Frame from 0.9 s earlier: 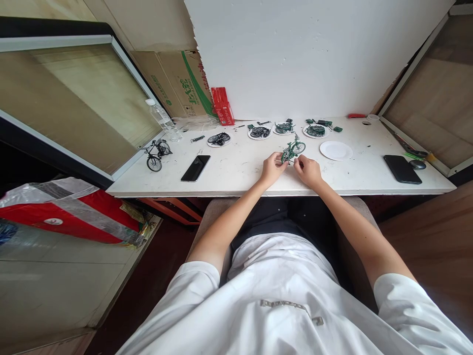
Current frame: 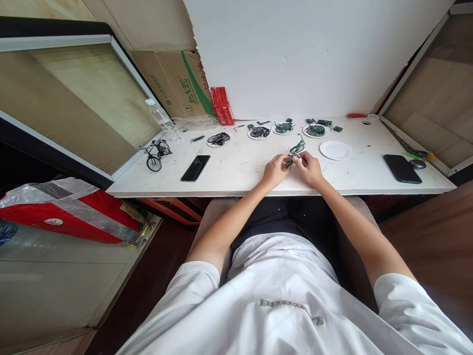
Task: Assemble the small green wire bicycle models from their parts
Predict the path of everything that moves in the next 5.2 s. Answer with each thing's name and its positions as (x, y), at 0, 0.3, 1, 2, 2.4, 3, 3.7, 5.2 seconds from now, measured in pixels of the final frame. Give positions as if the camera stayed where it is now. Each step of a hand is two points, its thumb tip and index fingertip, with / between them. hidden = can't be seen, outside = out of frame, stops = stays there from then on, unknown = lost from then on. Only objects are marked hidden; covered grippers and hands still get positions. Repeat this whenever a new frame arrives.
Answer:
left hand: (290, 167)/(290, 161) (292, 169)/(293, 160) (290, 167)/(291, 162) (288, 162)/(288, 163) (281, 161)/(286, 161) (284, 161)/(287, 161) (282, 165)/(285, 156) (291, 168)/(293, 154)

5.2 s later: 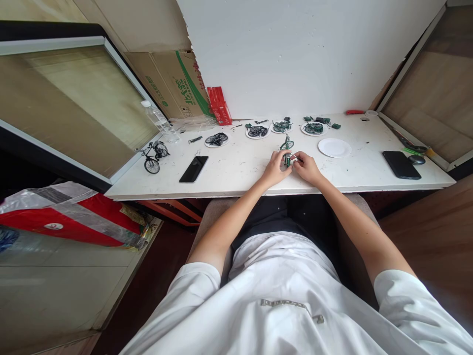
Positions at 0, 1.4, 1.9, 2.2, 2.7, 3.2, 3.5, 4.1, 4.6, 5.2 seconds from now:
small silver screwdriver: (294, 160) (294, 159) (293, 159) (293, 159) (293, 159) (294, 158) (293, 158) (297, 156) (301, 155) (313, 146)
left hand: (289, 167)/(291, 152) (288, 167)/(291, 152) (287, 168)/(291, 152) (286, 169)/(291, 152) (287, 168)/(291, 152) (288, 168)/(291, 152) (288, 168)/(291, 152) (290, 170)/(288, 152) (289, 167)/(288, 155) (270, 146)/(273, 145)
right hand: (292, 162)/(292, 160) (295, 163)/(292, 163) (290, 160)/(291, 160) (290, 160)/(291, 161) (290, 160)/(290, 161) (290, 161)/(291, 161) (290, 161)/(291, 161) (288, 160)/(293, 156) (291, 158)/(297, 155) (311, 145)/(308, 154)

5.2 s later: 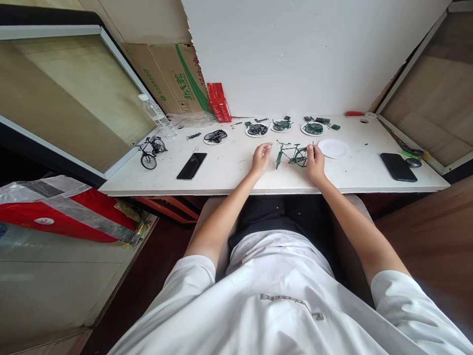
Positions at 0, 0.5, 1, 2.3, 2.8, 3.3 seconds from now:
green wire bicycle model: (293, 155) (287, 160) (282, 156) (162, 144) (163, 145) (166, 146)
small silver screwdriver: (313, 146) (311, 148) (307, 148) (303, 152) stops
left hand: (270, 145)/(273, 144) (281, 158)/(279, 157) (276, 152)/(275, 153) (163, 147)/(162, 148) unknown
right hand: (311, 144)/(308, 154) (308, 146)/(305, 155) (303, 147)/(301, 157) (299, 152)/(297, 160) stops

